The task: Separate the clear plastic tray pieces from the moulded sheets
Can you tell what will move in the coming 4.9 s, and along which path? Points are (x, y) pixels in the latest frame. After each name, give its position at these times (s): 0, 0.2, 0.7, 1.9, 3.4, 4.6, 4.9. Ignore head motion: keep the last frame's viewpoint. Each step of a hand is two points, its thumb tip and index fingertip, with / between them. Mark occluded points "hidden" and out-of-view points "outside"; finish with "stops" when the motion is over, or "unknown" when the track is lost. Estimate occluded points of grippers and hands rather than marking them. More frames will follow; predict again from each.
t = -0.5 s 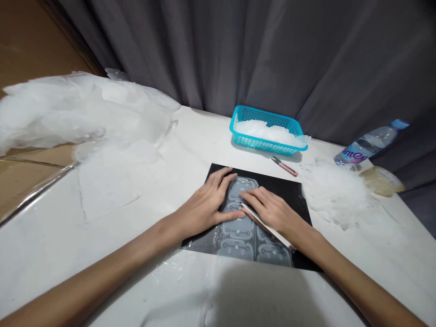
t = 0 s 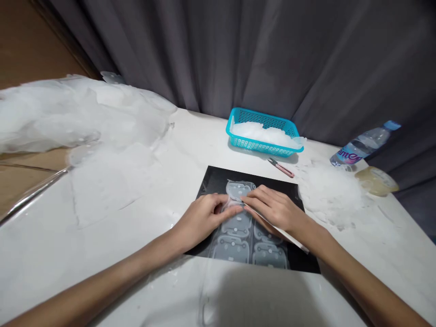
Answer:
white craft knife: (278, 230) (299, 178) (296, 204) (301, 218) (287, 179) (296, 179) (307, 121)
clear moulded plastic sheet: (249, 233) (250, 228) (249, 231) (249, 231) (249, 231) (246, 228) (243, 226)
clear plastic tray piece: (239, 191) (264, 168) (239, 195) (236, 203) (225, 192) (253, 179) (286, 114)
left hand: (244, 206)/(221, 217) (239, 210)/(217, 219) (242, 201)/(249, 192) (241, 207)/(247, 203) (235, 177)/(229, 184) (243, 211)/(239, 187) (241, 235)/(246, 201)
right hand: (246, 210)/(239, 205) (278, 166)/(273, 169) (258, 202)/(245, 196) (261, 208)/(253, 207) (271, 168)/(268, 170) (262, 166)/(263, 176) (291, 106)/(288, 118)

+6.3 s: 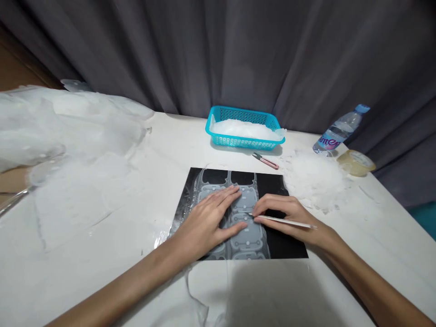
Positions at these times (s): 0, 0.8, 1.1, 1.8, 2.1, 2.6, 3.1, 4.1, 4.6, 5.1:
white craft knife: (283, 221) (283, 229) (283, 232) (315, 142) (293, 158) (279, 168) (279, 168) (279, 165) (257, 116) (243, 210)
clear moulded plastic sheet: (230, 218) (230, 217) (230, 218) (228, 220) (227, 219) (223, 225) (223, 225) (223, 225) (222, 226) (221, 231)
clear plastic tray piece: (245, 199) (245, 199) (245, 199) (276, 136) (243, 177) (232, 189) (233, 190) (236, 189) (251, 114) (233, 116)
left hand: (247, 225)/(243, 193) (247, 226)/(243, 196) (247, 228)/(243, 197) (247, 227)/(230, 180) (243, 216)/(230, 180) (233, 198)/(237, 197) (225, 188)/(238, 200) (204, 180)/(239, 199) (213, 219)/(218, 193) (207, 223)/(211, 191)
right hand: (259, 219)/(257, 222) (257, 220)/(254, 224) (257, 218)/(252, 221) (289, 130)/(284, 135) (260, 164)/(255, 172) (256, 173)/(245, 177) (255, 172)/(246, 181) (250, 172)/(250, 183) (244, 112)/(243, 115) (216, 217)/(218, 216)

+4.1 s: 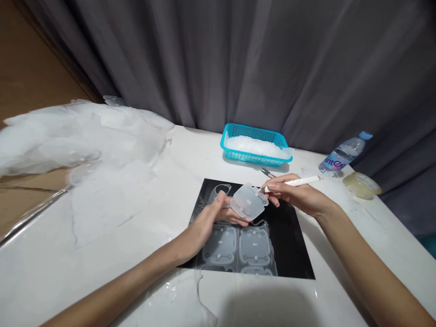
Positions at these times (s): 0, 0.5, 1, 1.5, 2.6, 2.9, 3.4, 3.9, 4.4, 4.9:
white craft knife: (292, 183) (270, 136) (256, 222) (261, 215) (257, 248) (253, 252) (258, 241) (267, 199) (268, 192) (262, 204)
clear moulded plastic sheet: (238, 235) (234, 236) (234, 241) (235, 239) (236, 248) (236, 249) (234, 240) (232, 239) (223, 237) (222, 241)
clear plastic tray piece: (249, 202) (264, 133) (247, 133) stops
clear plastic tray piece: (225, 212) (225, 212) (225, 212) (225, 212) (225, 212) (225, 212) (224, 208) (236, 186) (225, 194) (213, 199)
left hand: (225, 191)/(252, 211) (227, 228)/(231, 204) (221, 231)/(225, 201) (224, 237)/(231, 204) (227, 240)/(234, 194) (227, 239)/(233, 193) (230, 221)/(208, 225) (226, 233)/(209, 230) (228, 212)/(211, 186) (226, 195)/(224, 196)
right hand: (265, 187)/(263, 197) (259, 132)/(258, 134) (230, 226)/(232, 226) (237, 219)/(239, 219) (231, 233)/(232, 234) (228, 233)/(223, 225) (231, 221)/(227, 215) (249, 184)/(246, 188) (238, 193)/(236, 199) (238, 190)/(233, 194)

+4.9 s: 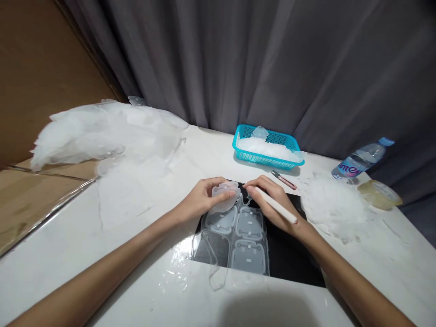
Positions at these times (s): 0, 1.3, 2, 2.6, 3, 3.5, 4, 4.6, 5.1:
white craft knife: (274, 203) (264, 210) (264, 225) (267, 221) (261, 227) (259, 229) (262, 233) (262, 235) (263, 239)
left hand: (238, 192)/(236, 193) (236, 192)/(230, 184) (239, 188)/(224, 190) (239, 193)/(224, 191) (230, 195)/(219, 193) (231, 195)/(221, 191) (232, 198)/(224, 191) (238, 202)/(226, 196) (237, 206)/(227, 199)
right hand: (250, 188)/(245, 192) (251, 191)/(243, 185) (240, 203)/(240, 208) (241, 203)/(240, 208) (238, 205)/(238, 212) (236, 206)/(235, 211) (238, 209)/(238, 213) (242, 208)/(241, 211) (244, 211)/(243, 216)

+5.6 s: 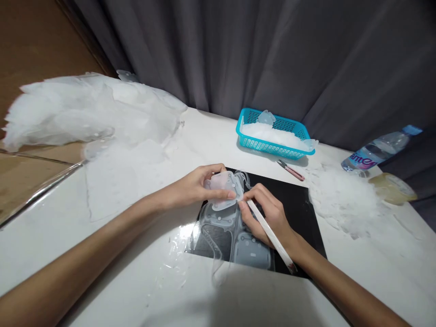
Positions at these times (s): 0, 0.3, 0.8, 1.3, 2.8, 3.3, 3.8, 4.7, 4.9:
white craft knife: (269, 233) (276, 217) (271, 222) (273, 222) (279, 219) (277, 238) (272, 238) (266, 232) (271, 225)
clear plastic tray piece: (223, 190) (225, 189) (224, 193) (225, 197) (221, 193) (225, 199) (221, 200) (219, 199) (222, 202)
left hand: (238, 196)/(226, 190) (240, 193)/(232, 189) (240, 188)/(228, 195) (243, 190)/(238, 193) (236, 184)/(231, 186) (238, 190)/(237, 193) (238, 204)/(235, 197) (232, 186)/(223, 191) (234, 189)/(227, 191)
right hand: (245, 202)/(244, 207) (253, 189)/(245, 188) (246, 193)/(242, 198) (245, 196)/(245, 199) (252, 196)/(243, 190) (241, 215)/(239, 208) (236, 217)/(236, 213) (244, 201)/(242, 205) (253, 192)/(249, 194)

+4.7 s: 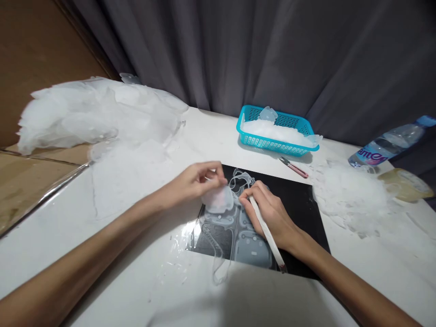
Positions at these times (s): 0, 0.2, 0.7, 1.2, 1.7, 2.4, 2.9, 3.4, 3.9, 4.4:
white craft knife: (266, 231) (272, 223) (274, 242) (277, 238) (278, 239) (283, 237) (287, 229) (267, 203) stops
clear plastic tray piece: (218, 197) (221, 200) (232, 201) (238, 199) (238, 203) (242, 214) (244, 215) (236, 215) (237, 214) (233, 208)
pink-handled thread snips: (294, 167) (294, 167) (294, 167) (294, 167) (294, 167) (294, 167) (294, 167) (292, 165) (291, 164) (269, 189)
left hand: (231, 184)/(223, 190) (233, 187)/(226, 189) (238, 197)/(239, 198) (237, 201)/(239, 203) (238, 206)/(240, 203) (244, 200)/(240, 204) (253, 198)/(242, 206) (254, 198)/(243, 205) (255, 203)/(244, 207) (248, 196)/(246, 197)
right hand: (244, 199)/(242, 203) (253, 190)/(249, 192) (246, 210)/(243, 204) (252, 206)/(250, 200) (252, 205)/(251, 200) (254, 201)/(252, 200) (262, 193)/(258, 189) (279, 173)/(275, 155) (297, 166)/(295, 171) (270, 200)/(255, 175)

